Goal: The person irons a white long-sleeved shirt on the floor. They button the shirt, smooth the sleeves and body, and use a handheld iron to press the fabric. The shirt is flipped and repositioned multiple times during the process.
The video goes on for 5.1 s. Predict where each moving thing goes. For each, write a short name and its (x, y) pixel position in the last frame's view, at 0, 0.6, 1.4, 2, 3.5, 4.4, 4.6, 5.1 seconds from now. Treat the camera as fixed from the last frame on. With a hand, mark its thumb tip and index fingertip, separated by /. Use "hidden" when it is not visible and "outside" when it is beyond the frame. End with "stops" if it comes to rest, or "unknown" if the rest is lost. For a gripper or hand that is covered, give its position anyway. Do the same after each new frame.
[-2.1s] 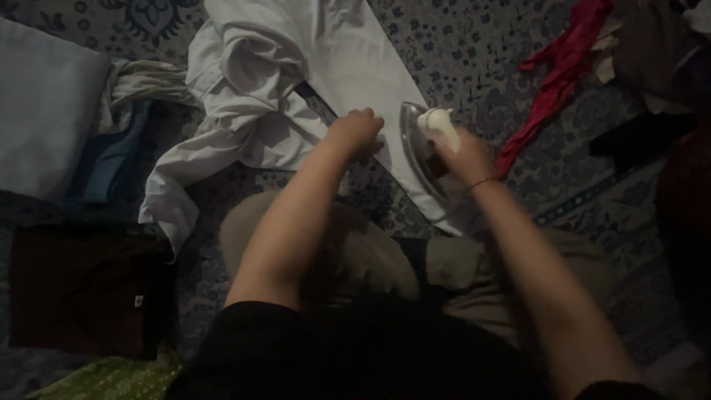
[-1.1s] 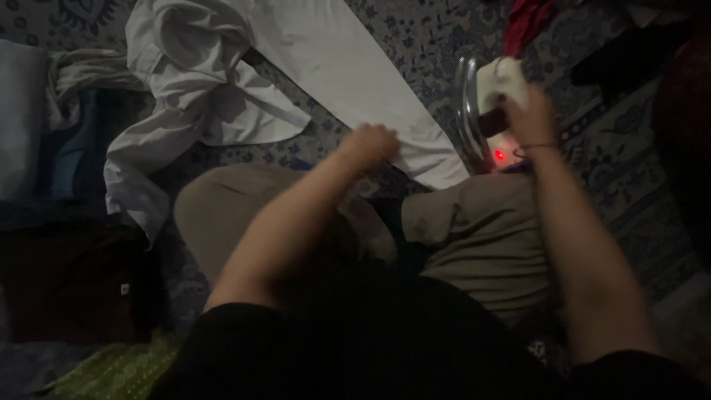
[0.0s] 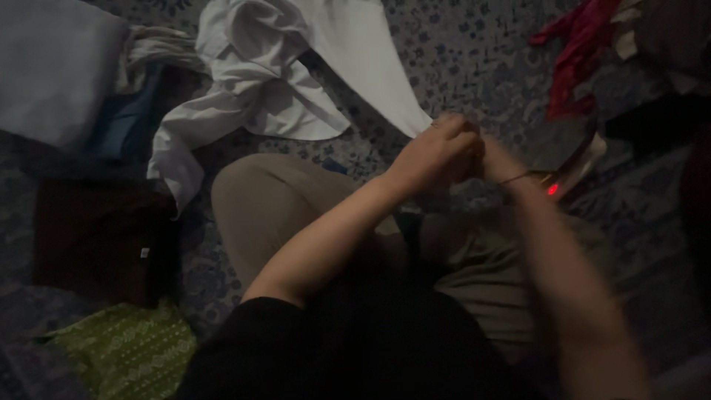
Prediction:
white long-sleeved shirt: (294, 69) (390, 76) (412, 66) (412, 110) (386, 119) (429, 116) (427, 135) (408, 152)
left hand: (469, 163)/(477, 146) (404, 96)/(400, 77) (418, 94)/(419, 90) (475, 226)/(479, 228) (376, 201)/(377, 202) (310, 99)/(318, 90) (252, 97)/(264, 70) (154, 28)/outside
right hand: (458, 157)/(451, 145) (586, 114)/(600, 86) (458, 151)/(451, 134) (486, 247)/(487, 222) (462, 242)/(460, 219) (531, 251)/(542, 242) (558, 286)/(567, 275) (537, 327)/(530, 304)

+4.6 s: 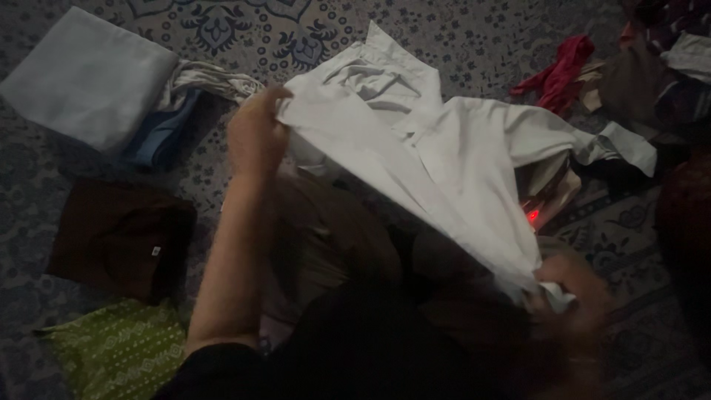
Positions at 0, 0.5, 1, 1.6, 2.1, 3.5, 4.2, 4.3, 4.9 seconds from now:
white long-sleeved shirt: (420, 156) (405, 169) (416, 182) (434, 114) (504, 35) (436, 116) (429, 116) stops
left hand: (275, 112)/(286, 92) (212, 53)/(212, 26) (393, 279)/(422, 267) (313, 8)/outside outside (414, 223)/(412, 219) (393, 177)/(388, 166) (394, 171)/(392, 155) (394, 172)/(390, 169)
right hand: (532, 282)/(540, 272) (519, 326)/(513, 305) (500, 282)/(498, 251) (554, 34)/(561, 21) (572, 52)/(593, 38) (435, 197)/(441, 190) (419, 184)/(438, 177) (422, 182)/(438, 176) (432, 184)/(440, 178)

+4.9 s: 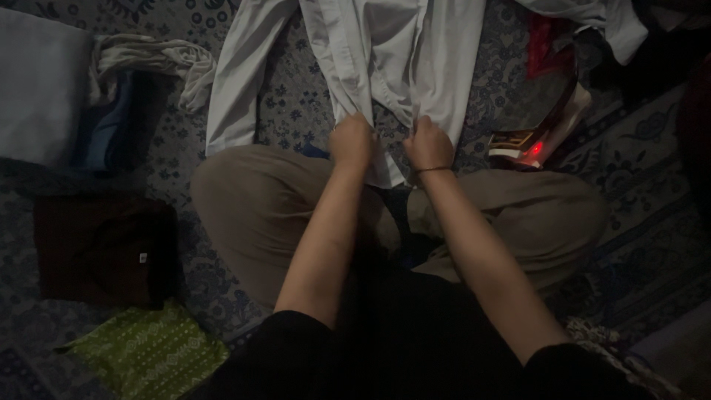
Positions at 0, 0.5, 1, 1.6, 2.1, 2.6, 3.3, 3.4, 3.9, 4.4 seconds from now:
white long-sleeved shirt: (393, 56) (392, 52) (391, 59) (395, 64) (395, 69) stops
left hand: (366, 129)/(361, 126) (370, 131)/(371, 131) (391, 131)/(385, 133) (390, 133)/(387, 136) (393, 132)/(387, 134) (394, 134)/(388, 137) (392, 134)/(389, 135) (393, 134)/(387, 132) (396, 126)/(391, 128) (394, 126)/(389, 124)
right hand: (411, 136)/(419, 128) (405, 138)/(407, 132) (401, 135)/(402, 127) (403, 138)/(404, 131) (402, 141)/(406, 134) (404, 139)/(404, 134) (405, 139)/(403, 136) (408, 134)/(403, 132) (403, 138)/(406, 134) (400, 135)/(403, 128)

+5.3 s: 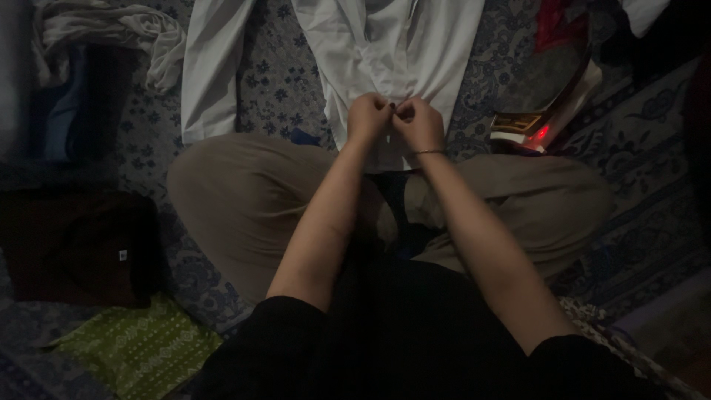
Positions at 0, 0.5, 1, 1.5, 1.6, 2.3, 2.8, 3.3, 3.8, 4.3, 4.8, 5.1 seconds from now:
left hand: (391, 105)/(384, 108) (390, 104)/(384, 112) (390, 105)/(387, 110) (393, 99)/(387, 98) (393, 99)/(387, 97) (385, 98)/(381, 94) (389, 98)/(384, 97) (401, 129)/(401, 125) (397, 118)/(391, 115) (395, 111)/(393, 108) (396, 118)/(389, 116) (397, 123)/(392, 120)
right hand: (392, 114)/(400, 110) (391, 115)/(399, 111) (392, 113)/(400, 110) (393, 105)/(404, 107) (393, 107)/(403, 108) (390, 109)/(397, 106) (400, 111)/(394, 114) (409, 106)/(414, 103) (411, 113)/(421, 103) (404, 112)/(409, 106) (404, 120)/(408, 115) (405, 122)/(411, 114)

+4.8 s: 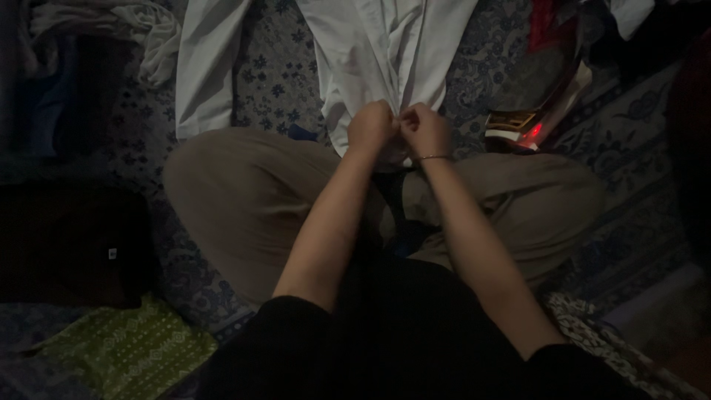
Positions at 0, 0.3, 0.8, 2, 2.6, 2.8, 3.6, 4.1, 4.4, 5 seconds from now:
white long-sleeved shirt: (384, 44) (385, 44) (382, 43) (382, 46) (384, 48) (386, 45) (388, 22) outside stops
left hand: (393, 118)/(386, 116) (394, 123)/(390, 120) (385, 118)/(383, 118) (392, 105)/(388, 113) (392, 106)/(389, 112) (391, 106)/(385, 106) (394, 101)/(390, 97) (400, 109)/(389, 110) (395, 110)/(386, 111) (393, 107)/(386, 111)
right hand: (401, 120)/(405, 115) (402, 122)/(408, 114) (394, 116)/(395, 109) (404, 110)/(407, 105) (404, 109)/(406, 104) (409, 105)/(409, 107) (404, 109)/(409, 102) (399, 113)/(406, 108) stops

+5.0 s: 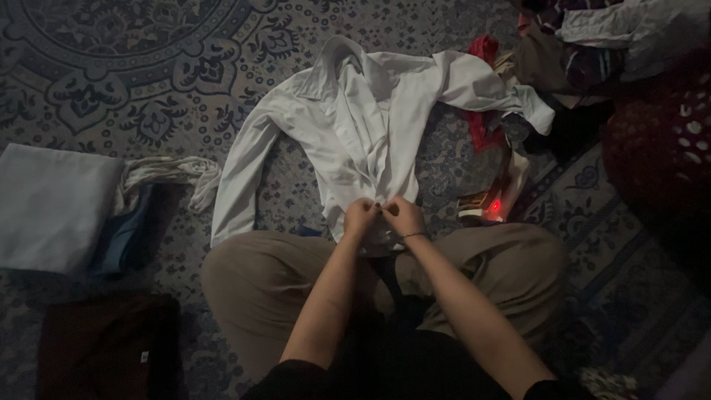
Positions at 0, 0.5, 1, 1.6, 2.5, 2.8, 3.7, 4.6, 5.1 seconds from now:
white long-sleeved shirt: (364, 131) (364, 132) (368, 139) (365, 139) (363, 145) (363, 145) (366, 145) (362, 153) (362, 154)
left hand: (378, 204)/(374, 208) (381, 205)/(382, 211) (387, 229)/(382, 229) (375, 197)/(371, 194) (376, 197)/(373, 201) (380, 195)/(376, 197) stops

